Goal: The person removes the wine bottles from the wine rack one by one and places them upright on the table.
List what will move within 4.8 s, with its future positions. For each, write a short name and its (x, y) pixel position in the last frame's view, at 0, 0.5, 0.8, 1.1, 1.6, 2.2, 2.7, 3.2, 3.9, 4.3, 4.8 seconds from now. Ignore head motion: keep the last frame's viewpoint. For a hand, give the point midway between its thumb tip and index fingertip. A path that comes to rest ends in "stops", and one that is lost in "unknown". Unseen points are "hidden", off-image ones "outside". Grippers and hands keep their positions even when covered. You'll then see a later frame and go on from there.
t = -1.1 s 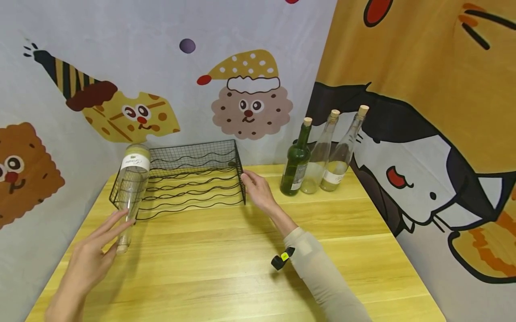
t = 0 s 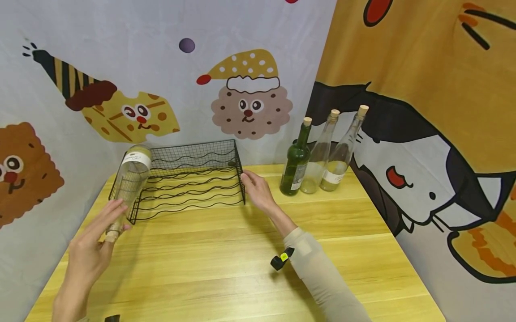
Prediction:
clear glass wine bottle with white label and cork: (129, 185) (126, 180) (125, 180) (123, 181) (116, 179) (136, 192) (153, 203) (172, 214) (196, 230) (201, 234) (204, 233)
left hand: (125, 217) (120, 200) (115, 194) (107, 193) (92, 198) (94, 205) (107, 210) (138, 212) (178, 209) (190, 206) (198, 200)

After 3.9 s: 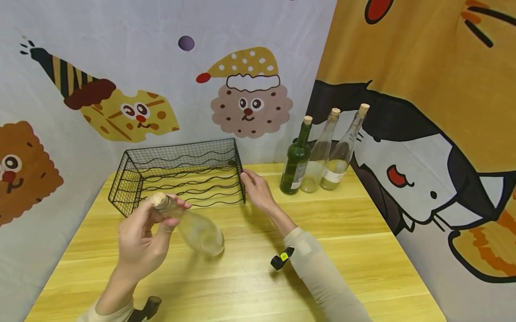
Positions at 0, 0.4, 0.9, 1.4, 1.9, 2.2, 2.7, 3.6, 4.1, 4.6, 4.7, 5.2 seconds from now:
left hand: (177, 209) (190, 206) (197, 200) (204, 195) (194, 193) (175, 192) (136, 187) (102, 188) (95, 194) (101, 199) (104, 200) (110, 201)

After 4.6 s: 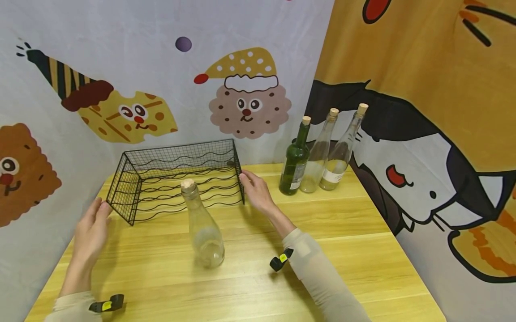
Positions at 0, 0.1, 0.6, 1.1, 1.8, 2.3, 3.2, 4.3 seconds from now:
left hand: (99, 201) (103, 202) (108, 203) (109, 203) (108, 196) stops

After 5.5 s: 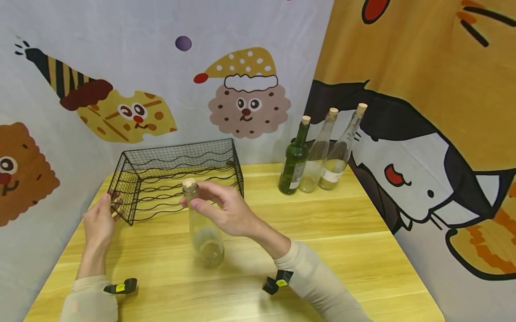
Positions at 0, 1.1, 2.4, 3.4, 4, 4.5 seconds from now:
clear glass wine bottle with white label and cork: (205, 231) (226, 222) (268, 172) (273, 165) stops
right hand: (187, 199) (216, 180) (269, 132) (275, 126) (278, 124) unknown

